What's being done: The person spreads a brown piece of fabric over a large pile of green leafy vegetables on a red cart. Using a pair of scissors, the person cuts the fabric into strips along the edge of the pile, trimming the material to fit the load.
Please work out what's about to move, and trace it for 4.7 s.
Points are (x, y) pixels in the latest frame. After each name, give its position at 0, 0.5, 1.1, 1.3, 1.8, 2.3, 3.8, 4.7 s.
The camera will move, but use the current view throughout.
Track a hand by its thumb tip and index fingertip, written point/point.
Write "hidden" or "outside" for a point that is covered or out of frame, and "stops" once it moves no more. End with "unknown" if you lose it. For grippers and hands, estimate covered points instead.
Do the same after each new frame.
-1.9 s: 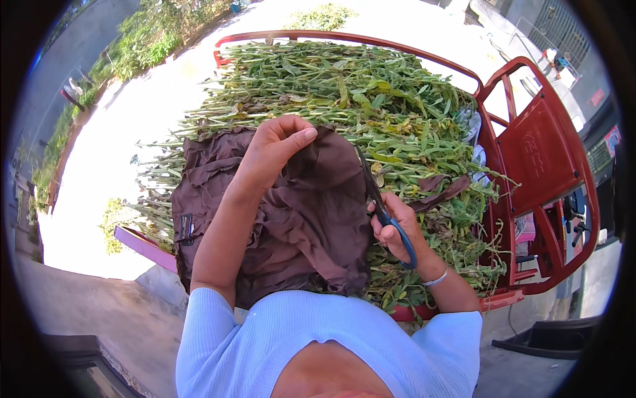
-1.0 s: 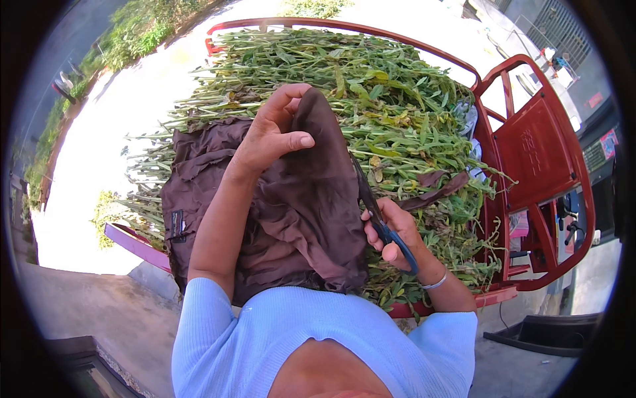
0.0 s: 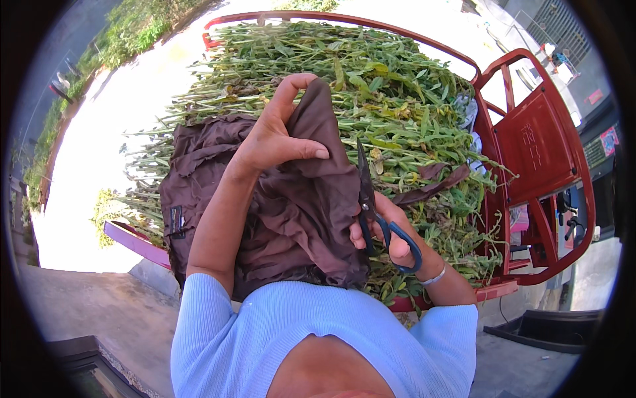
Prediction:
brown fabric garment: (281, 201) (281, 204) (282, 206) (282, 207) (286, 216) (289, 212) (292, 220) (281, 201)
blue-handled scissors: (370, 211) (374, 212) (374, 214) (374, 216) (381, 212) (384, 214) (419, 207) (452, 330)
left hand: (328, 155)/(319, 80) (336, 156)/(326, 89) (336, 166)/(328, 89) (336, 165)/(327, 89) (352, 188)/(348, 113) (352, 167)/(337, 103) (358, 200)/(362, 176) (357, 76)/(351, 68)
right hand: (411, 249)/(354, 211) (422, 245)/(360, 217) (410, 258)/(360, 222) (417, 268)/(358, 223) (423, 262)/(361, 213) (412, 248)/(366, 218) (434, 245)/(401, 207) (440, 329)/(450, 324)

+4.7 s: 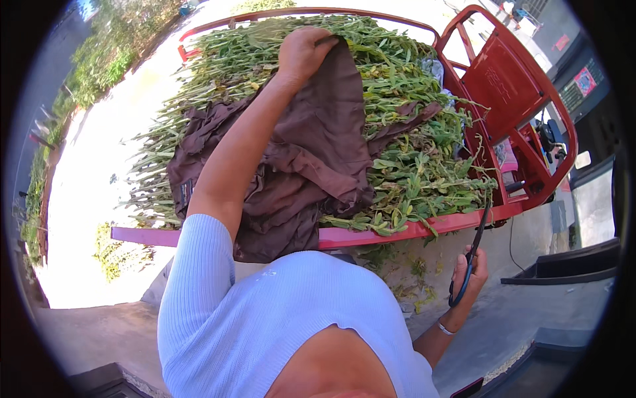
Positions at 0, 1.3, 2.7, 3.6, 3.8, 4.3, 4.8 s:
brown fabric garment: (288, 154) (269, 168) (216, 144) (222, 150) (216, 154) (221, 157) (219, 171)
blue-handled scissors: (472, 254) (438, 189) (426, 170) (364, 192) (362, 192) (368, 207) (364, 203)
left hand: (337, 40)/(331, 36) (206, 226)/(177, 213) (286, 151)/(277, 138) (286, 221)/(275, 208) (291, 196)/(278, 177) (269, 227)/(265, 220) (261, 263)/(261, 259)
right hand: (461, 254)/(468, 249) (425, 193)/(432, 179) (418, 186)/(418, 169) (378, 213)/(357, 197) (372, 212)/(353, 195) (381, 239)/(354, 206) (378, 229)/(352, 204)

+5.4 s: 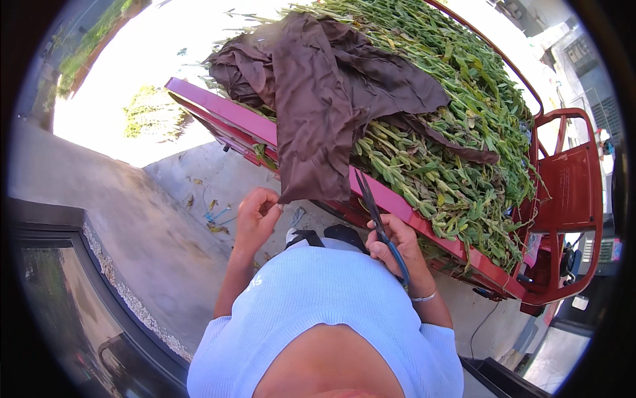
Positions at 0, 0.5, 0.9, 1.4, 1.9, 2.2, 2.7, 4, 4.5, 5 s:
brown fabric garment: (318, 90) (319, 88) (322, 97) (319, 98) (327, 98) (328, 98) (327, 98) (321, 104) (325, 105) (330, 102)
blue-handled scissors: (381, 229) (350, 249) (343, 242) (350, 239) (389, 237) (395, 236) (387, 248) (366, 250) (389, 249) (413, 252)
left hand: (278, 208)/(275, 204) (316, 189)/(318, 185) (317, 201)/(321, 188) (322, 201)/(330, 189) (282, 172)/(307, 160) (305, 177)/(343, 175) (362, 204)/(366, 197) (345, 207)/(351, 197) (330, 186)/(348, 178) (342, 190)/(357, 202)
right hand: (367, 246)/(371, 225) (334, 266)/(346, 241) (326, 258)/(338, 226) (333, 253)/(343, 230) (377, 258)/(379, 225) (384, 261)/(384, 227) (378, 271)/(378, 236) (347, 261)/(359, 239) (375, 268)/(379, 241) (415, 274)/(402, 246)

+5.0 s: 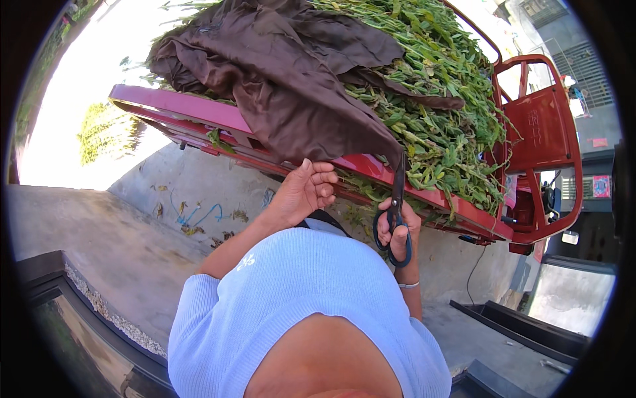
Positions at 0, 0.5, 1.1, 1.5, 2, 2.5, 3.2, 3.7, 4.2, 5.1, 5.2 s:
brown fabric garment: (280, 70) (285, 81) (274, 83) (291, 54) outside (341, 50) (381, 44) (384, 42) (388, 43) (381, 41) (378, 36)
blue-handled scissors: (396, 209) (387, 210) (382, 207) (426, 172) (488, 113) (464, 139) (458, 141) (453, 144) (452, 146) (447, 150) (451, 155)
left hand: (307, 159)/(326, 168) (242, 162)/(248, 149) (235, 176)/(227, 161) (236, 54)/(228, 40) outside (372, 23)/(356, 13) (390, 1)/outside (419, 74)/(413, 67) (411, 95)/(419, 86) (413, 92)/(419, 85) (408, 86)/(413, 78)
right hand: (403, 231)/(382, 205) (394, 225)/(374, 209) (388, 220)/(369, 204) (448, 190)/(411, 166) (514, 116)/(471, 108) (482, 136)/(451, 144) (471, 140)/(443, 151) (464, 142)/(436, 154) (461, 147)/(440, 164) (452, 161)/(434, 161) (459, 170)/(437, 161)

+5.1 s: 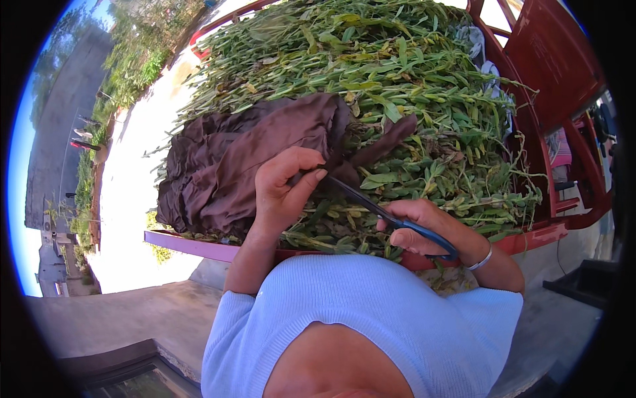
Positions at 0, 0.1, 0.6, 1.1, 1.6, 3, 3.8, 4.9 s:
brown fabric garment: (243, 159) (236, 160) (243, 170) (236, 182) (191, 151) (276, 133) (288, 122) (285, 122)
blue-handled scissors: (392, 219) (397, 225) (374, 108) (324, 132) (225, 12) (420, 134) (424, 219) (404, 197)
left hand: (319, 174)/(317, 165) (309, 173)/(304, 165) (311, 229)/(316, 222) (287, 248)/(286, 242) (110, 150)/(108, 145) (286, 173)/(286, 158) (286, 180)/(292, 167) (283, 178)/(287, 167)
right hand: (385, 244)/(387, 232) (396, 255)/(391, 232) (362, 139)/(369, 93) (338, 149)/(325, 121) (213, 31)/(218, 23) (414, 144)/(413, 121) (471, 241)/(411, 229) (434, 207)/(391, 206)

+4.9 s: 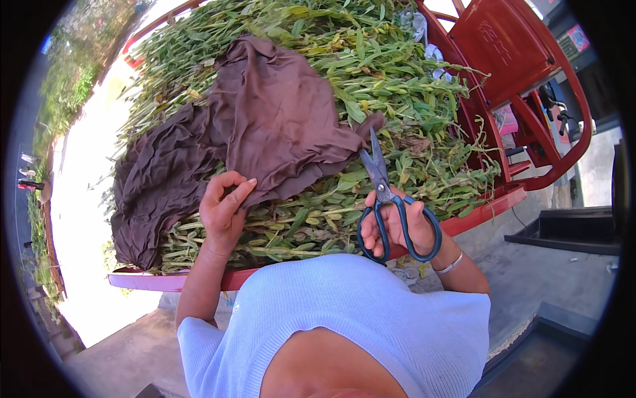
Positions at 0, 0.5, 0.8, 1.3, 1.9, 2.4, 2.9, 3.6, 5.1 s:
blue-handled scissors: (384, 193) (396, 184) (398, 191) (397, 197) (392, 199) (392, 196) (401, 211) (391, 221) (393, 215)
left hand: (249, 192)/(254, 180) (237, 191)/(242, 180) (233, 191)/(239, 178) (227, 188)/(233, 173) (241, 218)/(241, 190) (327, 161)/(355, 165) (338, 165)/(346, 169) (349, 169)/(355, 185) (328, 163)/(333, 167)
right hand: (418, 200)/(368, 202) (436, 177)/(383, 191) (430, 185)/(387, 203) (422, 190)/(387, 210) (416, 189)/(383, 213) (421, 187)/(384, 210) (426, 227)/(391, 220) (395, 244)/(381, 221) (401, 233)/(386, 219)

